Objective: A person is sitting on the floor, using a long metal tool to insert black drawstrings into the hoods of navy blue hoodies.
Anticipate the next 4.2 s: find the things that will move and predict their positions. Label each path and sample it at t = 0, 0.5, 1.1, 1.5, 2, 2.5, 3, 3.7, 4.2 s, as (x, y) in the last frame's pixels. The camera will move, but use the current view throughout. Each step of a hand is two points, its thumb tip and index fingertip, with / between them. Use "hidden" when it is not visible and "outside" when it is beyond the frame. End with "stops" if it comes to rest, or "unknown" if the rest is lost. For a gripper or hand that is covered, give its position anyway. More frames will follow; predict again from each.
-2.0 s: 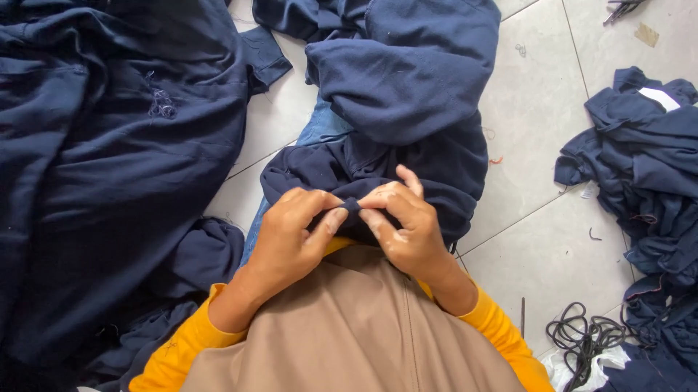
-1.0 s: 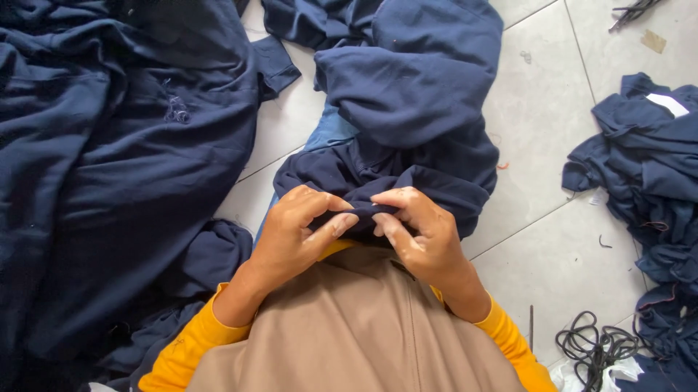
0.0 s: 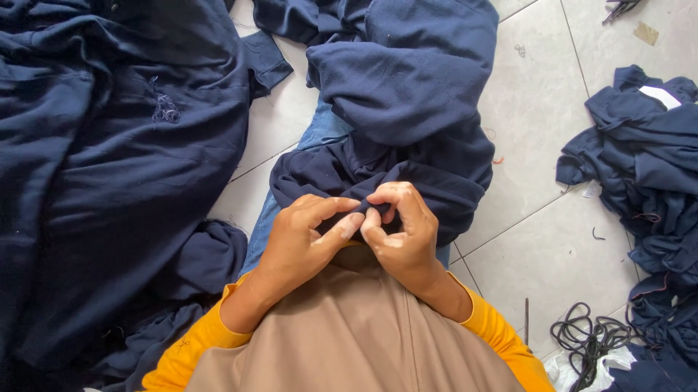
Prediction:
left hand: (353, 219)/(355, 204) (347, 213)/(360, 206) (368, 216)/(373, 207) (369, 219)/(370, 209) (345, 188)/(341, 194) (220, 94)/(223, 114) (366, 209)/(366, 213) (364, 207)/(367, 204) (367, 189)/(372, 195)
right hand: (373, 202)/(371, 198) (363, 210)/(364, 205) (390, 202)/(396, 202) (387, 206)/(389, 207) (396, 224)/(389, 217) (482, 266)/(484, 255) (492, 216)/(491, 199) (373, 211)/(375, 198) (608, 275)/(609, 277)

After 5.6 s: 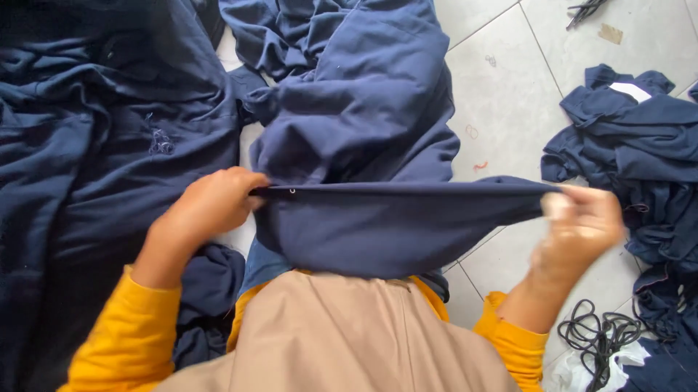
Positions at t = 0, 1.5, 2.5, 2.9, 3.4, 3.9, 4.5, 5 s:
navy blue hoodie: (358, 147) (388, 135) (382, 137) stops
left hand: (257, 204)/(268, 184) (426, 219)/(429, 206) (411, 212)/(408, 216) (300, 131)/(299, 130) (390, 211)/(390, 208) (387, 217)/(382, 208) (393, 214)/(395, 209) (393, 223)/(397, 209)
right hand: (554, 196)/(564, 189) (447, 222)/(447, 219) (435, 230)/(429, 220) (482, 267)/(476, 261) (419, 223)/(426, 191) (406, 207)/(402, 204) (416, 205)/(410, 208) (419, 207)/(417, 207)

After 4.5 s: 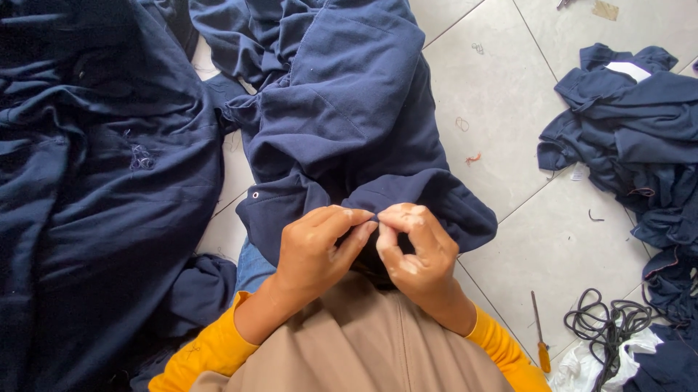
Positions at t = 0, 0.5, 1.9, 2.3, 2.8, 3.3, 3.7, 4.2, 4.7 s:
left hand: (368, 222)/(370, 217) (369, 231)/(372, 217) (347, 226)/(351, 227) (351, 232)/(349, 225) (346, 231)/(349, 223) (346, 235)/(353, 224) (341, 225)/(350, 222) (339, 229)/(342, 222) (343, 232)/(337, 232)
right hand: (388, 214)/(382, 217) (392, 215)/(390, 215) (380, 232)/(381, 204) (361, 227)/(356, 222) (369, 218)/(365, 219) (361, 218)/(359, 216) (348, 227)/(347, 218) (351, 224)/(348, 221) (354, 227)/(350, 226)

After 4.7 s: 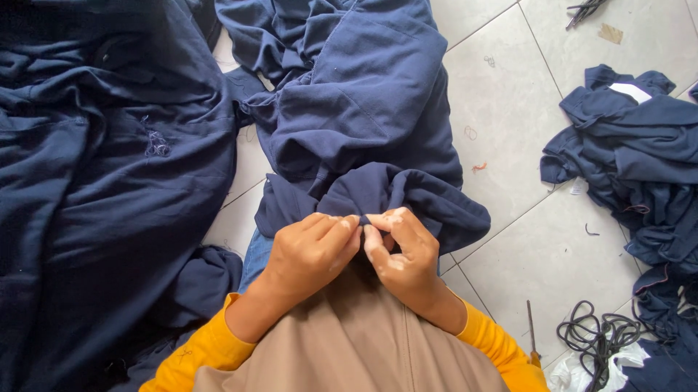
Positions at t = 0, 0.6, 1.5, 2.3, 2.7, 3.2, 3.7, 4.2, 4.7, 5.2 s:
left hand: (358, 227)/(352, 227) (301, 166)/(296, 175) (319, 184)/(317, 186) (347, 230)/(349, 226) (351, 237)/(358, 222) (347, 228)/(333, 211) (312, 235)/(308, 220) (415, 214)/(416, 199) (405, 214)/(405, 202) (382, 204)/(385, 206)
right hand: (371, 222)/(368, 221) (528, 238)/(531, 230) unknown

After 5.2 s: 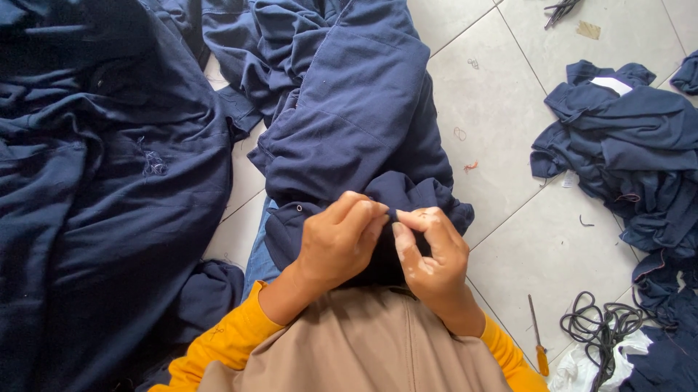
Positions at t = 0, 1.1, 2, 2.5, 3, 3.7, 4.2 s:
left hand: (377, 209)/(379, 210) (94, 151)/(101, 160) (322, 256)/(322, 252) (322, 231)/(320, 231) (342, 231)/(340, 224) (346, 231)/(351, 230) (340, 252)/(351, 230)
right hand: (399, 219)/(398, 217) (495, 203)/(484, 215) (351, 260)/(358, 253) (492, 188)/(478, 166) (362, 222)/(355, 215) (361, 222)/(360, 218) (410, 213)/(407, 214)

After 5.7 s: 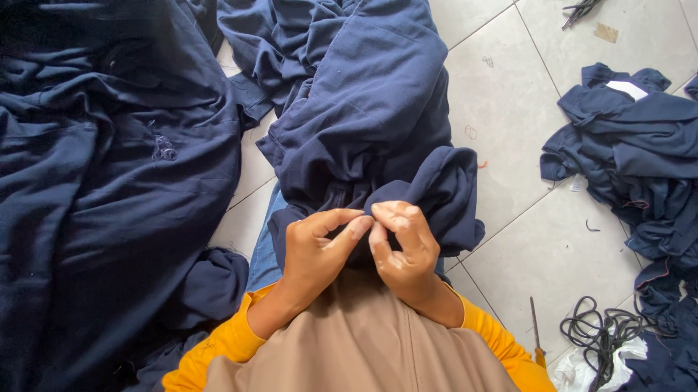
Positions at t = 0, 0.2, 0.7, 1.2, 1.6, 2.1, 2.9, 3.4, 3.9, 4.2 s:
navy blue hoodie: (363, 137) (364, 140) (363, 141) (360, 139) (368, 78) (366, 105) (357, 96) (397, 113) (430, 161) (403, 134)
left hand: (366, 220)/(365, 212) (357, 216)/(366, 218) (352, 214)/(358, 210) (361, 183)/(366, 177) (434, 134)/(425, 126) (364, 155)/(366, 145) (297, 149)/(298, 161) (397, 213)/(395, 212) (426, 213)/(424, 202) (382, 149)/(356, 108)
right hand: (378, 211)/(374, 211) (369, 215)/(370, 210) (361, 216)/(360, 210) (384, 176)/(382, 174) (474, 150)/(490, 134) (377, 147)/(376, 136) (460, 133)/(459, 134) (424, 208)/(415, 203) (452, 222)/(447, 222) (469, 165)/(467, 161)

